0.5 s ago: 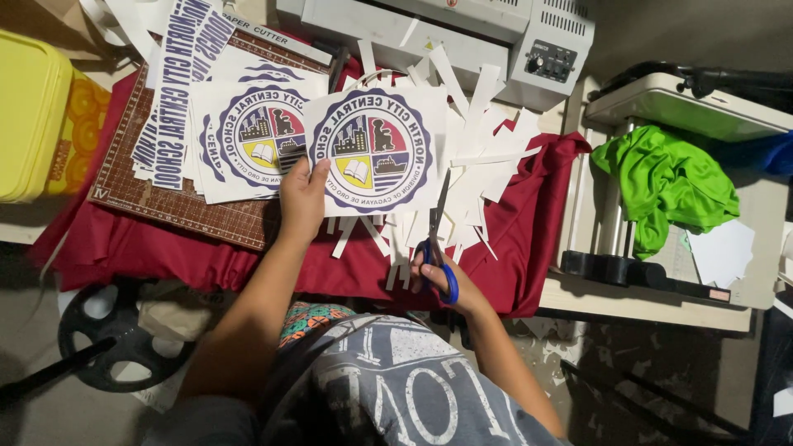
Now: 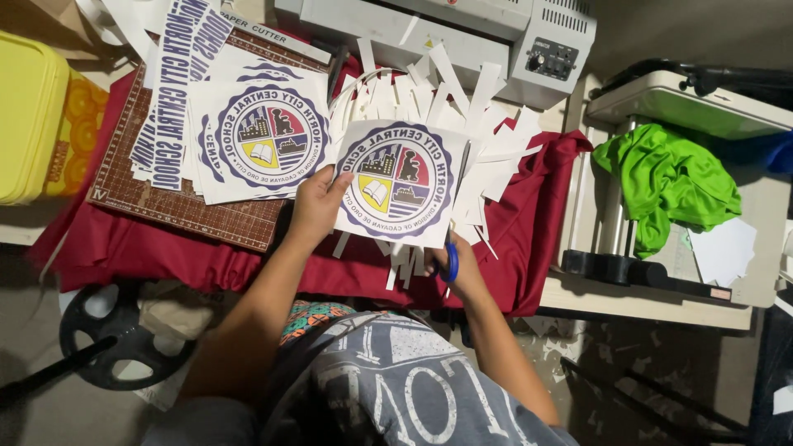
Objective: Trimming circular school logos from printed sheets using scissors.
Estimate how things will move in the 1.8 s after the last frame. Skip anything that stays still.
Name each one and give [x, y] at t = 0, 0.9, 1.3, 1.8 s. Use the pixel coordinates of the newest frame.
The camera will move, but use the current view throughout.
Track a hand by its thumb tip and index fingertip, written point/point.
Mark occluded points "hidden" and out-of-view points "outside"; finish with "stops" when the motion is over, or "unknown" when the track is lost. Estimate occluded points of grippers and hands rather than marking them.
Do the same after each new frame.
blue-handled scissors: [451, 230] [451, 218] [445, 227] [468, 234]
sheet with circular school logo: [395, 182] [289, 131] [283, 136] [294, 151]
left hand: [350, 177]/[353, 181] [248, 147]/[223, 128] [304, 152]/[283, 118] [315, 163]/[295, 128]
right hand: [429, 242]/[426, 245] [436, 232]/[436, 243] [428, 237]/[430, 248] [449, 246]/[460, 253]

